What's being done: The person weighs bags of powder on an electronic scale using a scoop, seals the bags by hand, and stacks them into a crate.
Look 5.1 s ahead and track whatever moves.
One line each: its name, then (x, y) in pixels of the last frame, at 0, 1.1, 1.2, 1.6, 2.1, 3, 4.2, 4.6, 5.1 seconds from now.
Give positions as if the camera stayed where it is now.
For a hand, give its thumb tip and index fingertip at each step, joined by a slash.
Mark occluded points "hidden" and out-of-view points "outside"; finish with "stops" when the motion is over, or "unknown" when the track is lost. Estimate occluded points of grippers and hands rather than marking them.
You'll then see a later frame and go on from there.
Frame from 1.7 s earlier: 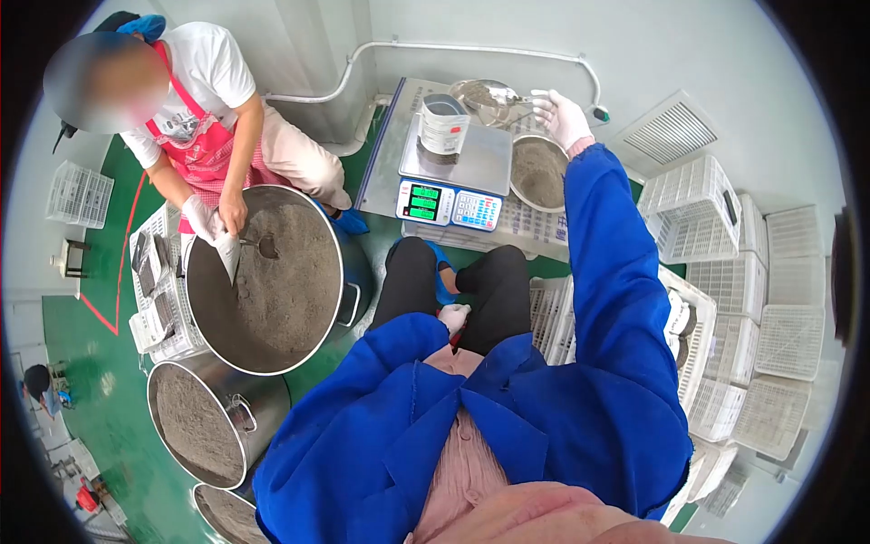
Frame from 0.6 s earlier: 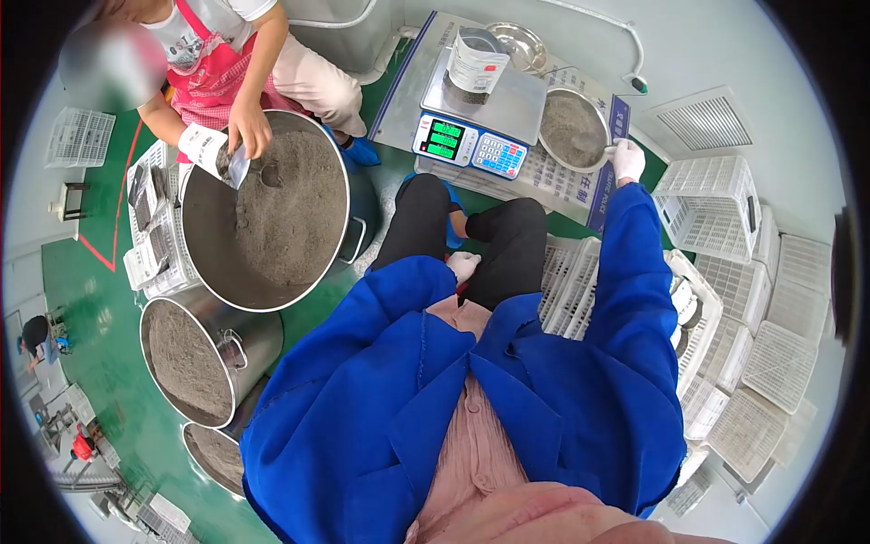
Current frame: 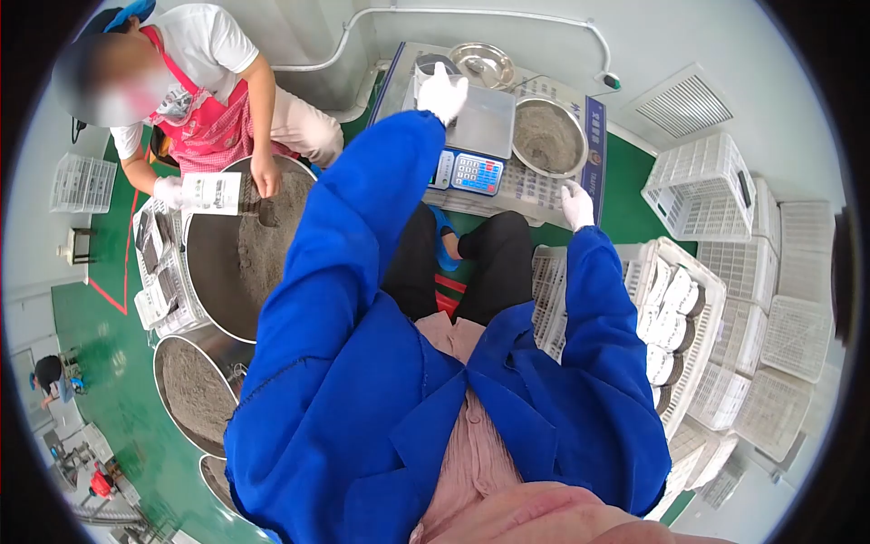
white-labeled powder pouch: (431, 76) (483, 91) (498, 93) (568, 135) (562, 290) (540, 316) (591, 327) (711, 333) (655, 279)
left hand: (465, 82)/(437, 66) (492, 77)/(488, 77) (506, 80)/(502, 80) (569, 129)/(565, 125) (558, 295)/(560, 289) (527, 313)/(542, 310) (551, 275)/(559, 278) (483, 233)/(485, 232) (452, 261)/(454, 258)
right hand: (562, 187)/(567, 181) (553, 267)/(554, 255) (553, 272)/(554, 261) (561, 279)/(562, 269) (662, 276)/(672, 260) (580, 332)/(581, 325) (627, 350)/(631, 349) (748, 317)/(743, 307) (673, 281)/(684, 284)

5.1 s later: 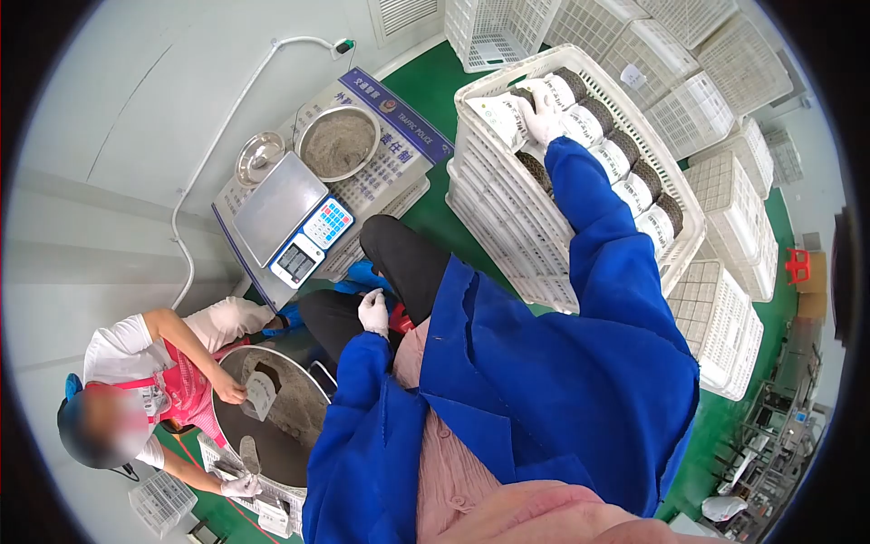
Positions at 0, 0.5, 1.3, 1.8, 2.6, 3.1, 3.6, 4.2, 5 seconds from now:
white-labeled powder pouch: (261, 390) (261, 390) (261, 390) (261, 390) (261, 390) (228, 234) (378, 249) (412, 266) (409, 282)
left hand: (380, 292)/(380, 288) (396, 293)/(396, 291) (396, 290)/(398, 291) (395, 292)/(396, 292) (342, 271)/(334, 266) (239, 221)/(237, 228) (358, 268)/(357, 262) (398, 284)/(391, 266) (396, 296)/(395, 284)
right hand: (517, 101)/(532, 89) (486, 100)/(516, 84) (477, 101)/(505, 80) (374, 150)/(380, 120) (362, 152)/(367, 148) (350, 196)/(343, 186) (392, 144)/(369, 122) (440, 241)/(440, 238) (434, 255)/(428, 251)

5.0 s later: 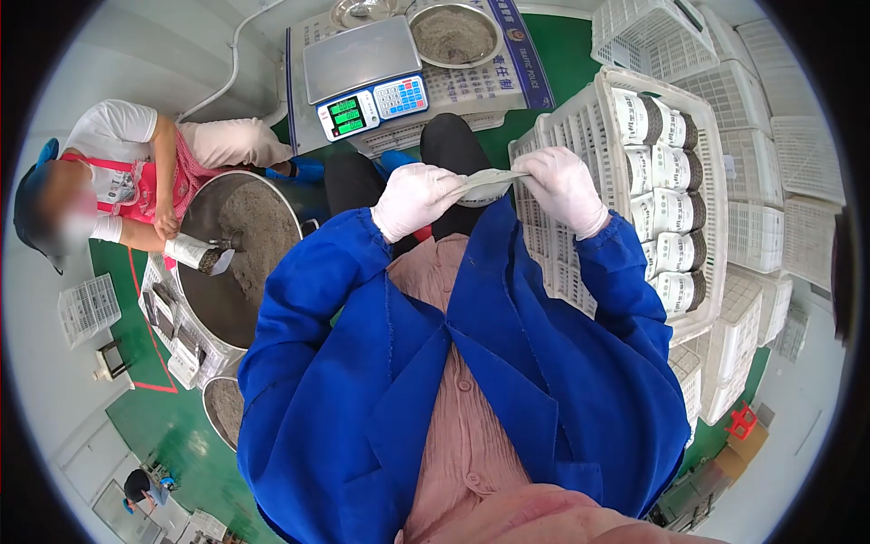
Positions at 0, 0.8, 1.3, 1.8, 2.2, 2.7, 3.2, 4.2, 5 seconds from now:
white-labeled powder pouch: (484, 186) (484, 186) (484, 189) (696, 155) (649, 164) stops
left hand: (459, 192)/(465, 180) (460, 188)/(471, 177) (471, 181)/(478, 172) (407, 151)/(412, 148) (423, 189)/(428, 191) (431, 198)/(436, 202) (388, 195)/(394, 195) (356, 199)/(364, 198) (407, 174)/(417, 175)
right hand: (523, 177)/(520, 170) (519, 176)/(518, 172) (504, 180)/(507, 177) (740, 140)/(731, 131) (657, 139)/(661, 133) (620, 158)/(638, 140) (551, 162)/(544, 150) (419, 188)/(402, 164) (430, 189)/(420, 186)

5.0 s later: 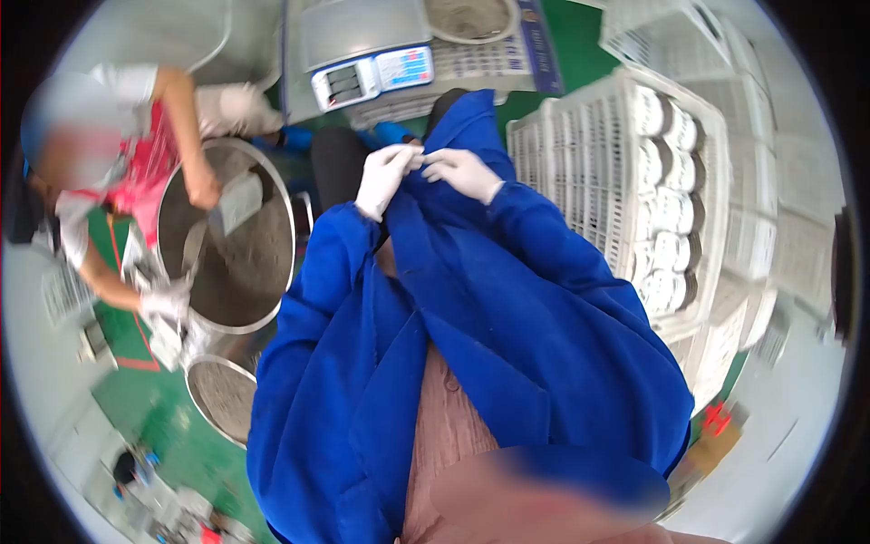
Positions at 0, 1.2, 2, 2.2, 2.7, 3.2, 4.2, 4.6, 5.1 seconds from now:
metal scoop: (478, 23) (478, 23) (478, 23) (478, 23) (478, 23) (468, 17) outside outside outside
left hand: (409, 152)/(419, 153) (414, 160)/(424, 166) (411, 161)/(424, 166) (409, 160)/(424, 163) (418, 158)/(429, 169) stops
right hand: (432, 169)/(422, 164) (419, 169)/(409, 166) (418, 170)/(408, 165) (418, 169)/(408, 164) (476, 73)/(478, 61) (484, 32)/(493, 24) outside outside outside

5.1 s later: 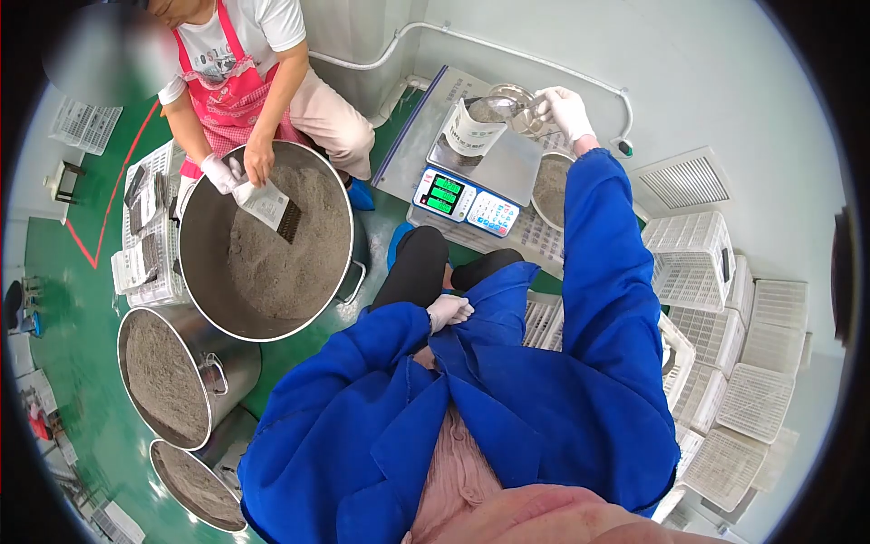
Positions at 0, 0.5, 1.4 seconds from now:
metal scoop: (500, 107) (568, 161) (569, 206)
left hand: (467, 299)/(472, 309) (467, 299)/(471, 310) (464, 120)/(466, 118)
right hand: (546, 92)/(535, 95) (607, 164)/(598, 163) (570, 260)/(574, 251)

